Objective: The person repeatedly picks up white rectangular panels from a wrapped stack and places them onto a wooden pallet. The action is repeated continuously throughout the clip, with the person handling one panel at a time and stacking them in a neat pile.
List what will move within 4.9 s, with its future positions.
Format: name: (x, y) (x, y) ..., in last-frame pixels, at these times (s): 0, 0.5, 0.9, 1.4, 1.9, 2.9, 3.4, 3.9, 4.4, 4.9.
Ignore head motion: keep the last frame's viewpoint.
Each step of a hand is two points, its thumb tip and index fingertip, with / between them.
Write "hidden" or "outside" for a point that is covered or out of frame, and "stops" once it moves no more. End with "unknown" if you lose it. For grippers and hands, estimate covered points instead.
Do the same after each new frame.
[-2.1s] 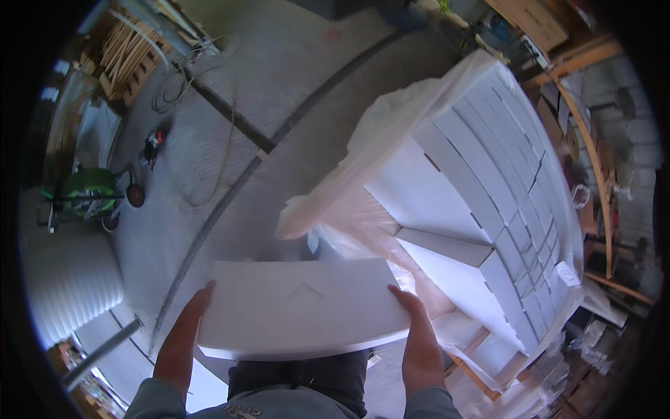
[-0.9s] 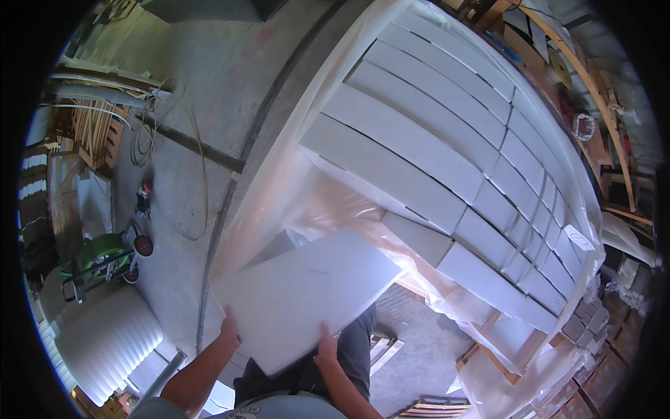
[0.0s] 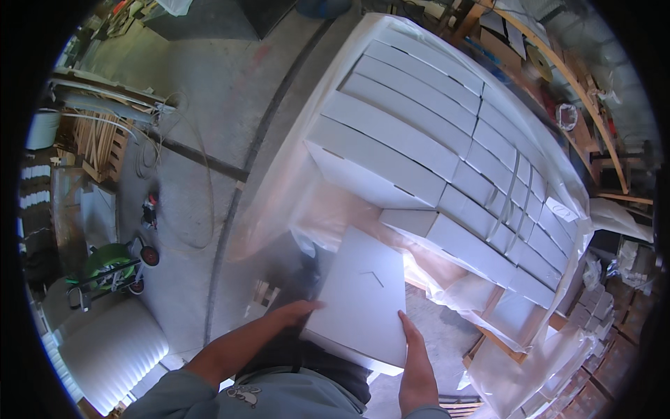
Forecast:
flat white cardboard box: (361, 299) (357, 296) (339, 295) (327, 260) (327, 250) (353, 232) (365, 198) (366, 191) (357, 200) (357, 200)
left hand: (321, 301)/(326, 310) (322, 297)/(329, 303) (294, 290)/(303, 297) (281, 267)/(293, 272) (266, 259)/(275, 265) (302, 223)/(312, 236) (320, 160)/(332, 187) (323, 152)/(328, 174) (293, 258)/(289, 256) (275, 330)/(278, 337)
right hand: (400, 311)/(393, 316) (398, 309)/(393, 313) (386, 303)/(383, 305) (375, 270)/(374, 274) (375, 261)/(374, 265) (401, 272)/(393, 260) (414, 214)/(405, 218) (358, 246)/(354, 242) (381, 335)/(374, 337) (422, 302)/(419, 305)

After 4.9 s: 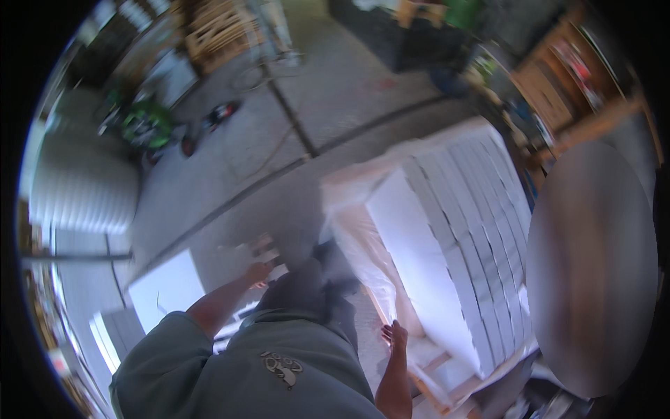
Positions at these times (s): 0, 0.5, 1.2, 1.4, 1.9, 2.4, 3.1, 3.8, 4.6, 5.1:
flat white cardboard box: (167, 291) (167, 291) (167, 291) (167, 291) (167, 291) (172, 303) (198, 323) (195, 323) (254, 347) (323, 348)
left hand: (272, 267)/(268, 275) (262, 301)/(262, 311) (279, 371)/(287, 377) (261, 371)/(269, 376) (169, 340)/(174, 345) (146, 321)/(153, 327) (186, 358)/(202, 363) (180, 353)/(193, 350) (196, 352)/(207, 355) (248, 323)/(250, 329)
right hand: (394, 321)/(389, 323) (379, 299)/(379, 303) (368, 281)/(374, 285) (336, 284)/(344, 287) (215, 278)/(233, 273) (208, 278)/(224, 277) (210, 257)/(227, 247) (191, 255)/(202, 258) (321, 315)/(336, 319) (404, 339)/(407, 344)

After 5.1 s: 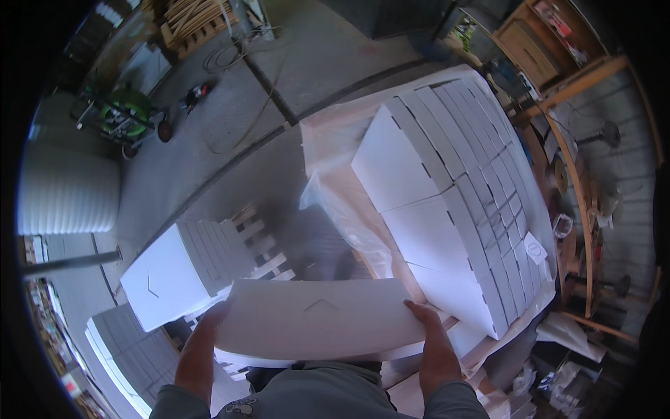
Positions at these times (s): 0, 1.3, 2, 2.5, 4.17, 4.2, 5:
flat white cardboard box: (317, 318) (333, 270) (337, 275) (383, 287) (400, 315) (399, 315) (387, 311)
left hand: (234, 299)/(237, 307) (268, 211)/(262, 223) (286, 217)/(279, 230) (340, 252)/(336, 269) (378, 296)/(364, 304) (378, 296)/(364, 304) (366, 292)/(349, 299)
right hand: (406, 302)/(410, 308) (400, 289)/(393, 299) (404, 287)/(402, 291) (386, 308)/(372, 310) (414, 342)/(402, 349) (414, 342)/(402, 349) (410, 330)/(410, 335)

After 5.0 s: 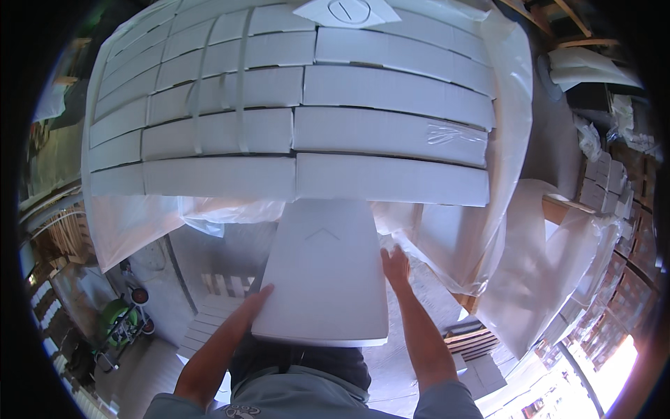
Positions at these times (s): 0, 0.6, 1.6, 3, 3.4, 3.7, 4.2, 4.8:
flat white cardboard box: (325, 267) (321, 294) (323, 275) (348, 257) (360, 259) (361, 247) (384, 212) (386, 195)
left hand: (271, 286)/(277, 297) (269, 292)/(271, 307) (273, 295)/(278, 307) (302, 268)/(312, 279) (312, 274)/(315, 283) (309, 297)/(304, 285) (321, 222)/(313, 208) (281, 214)/(289, 212)
right hand: (382, 249)/(395, 247) (384, 241)/(387, 234) (368, 249)/(374, 258) (395, 254)/(399, 262) (420, 287)/(411, 286) (413, 300)/(415, 286) (452, 225)/(433, 222) (465, 204)/(440, 211)

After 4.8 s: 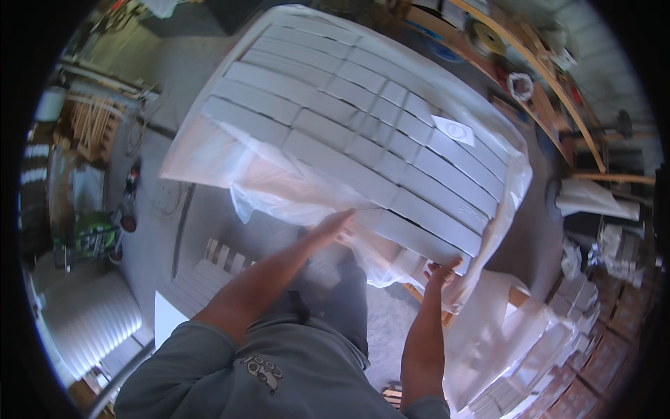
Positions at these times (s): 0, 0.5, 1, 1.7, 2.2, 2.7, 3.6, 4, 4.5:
flat white cardboard box: (408, 239) (399, 229) stops
translucent plastic liner sheet: (309, 199) (309, 199) (309, 199) (302, 212) (301, 235) (279, 226) stops
left hand: (350, 217)/(347, 220) (240, 296)/(244, 301) (278, 318)/(275, 318) (316, 220)/(312, 212) (296, 259)/(296, 254) (279, 272)/(278, 276) (286, 341)/(292, 343) (264, 354)/(272, 355) (202, 367)/(208, 368)
right hand: (461, 258)/(441, 261) (467, 253)/(446, 261) (446, 244)/(434, 253) (400, 212)/(415, 193) (395, 218)/(411, 193) (400, 209)/(417, 191) (364, 188)/(372, 177) (329, 203)/(329, 192) (194, 290)/(205, 281)

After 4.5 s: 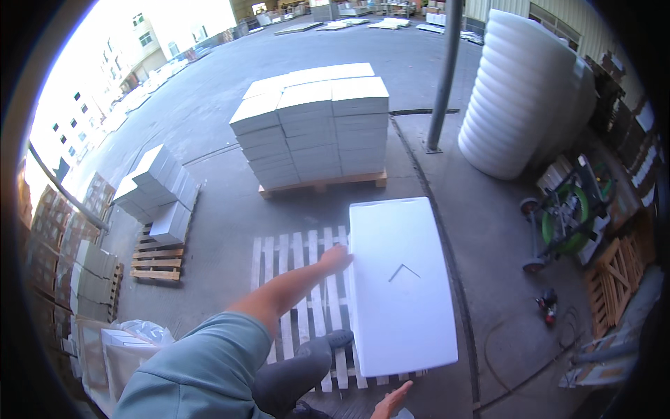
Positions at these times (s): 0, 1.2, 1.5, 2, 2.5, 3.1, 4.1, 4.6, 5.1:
flat white cardboard box: (401, 283) (377, 307) (373, 311) (378, 319) (348, 365) outside outside outside outside
left hand: (352, 256)/(344, 254) (330, 257)/(311, 258) (324, 252)/(319, 262) (326, 247)/(318, 261) (305, 279)/(295, 290) (337, 352)/(320, 345) (422, 411)/(417, 398) (450, 399)/(439, 387) (450, 407)/(441, 394)
right hand: (405, 386)/(399, 387) (435, 383)/(423, 389) (438, 379)/(426, 387) (437, 377)/(428, 379) outside outside outside outside outside

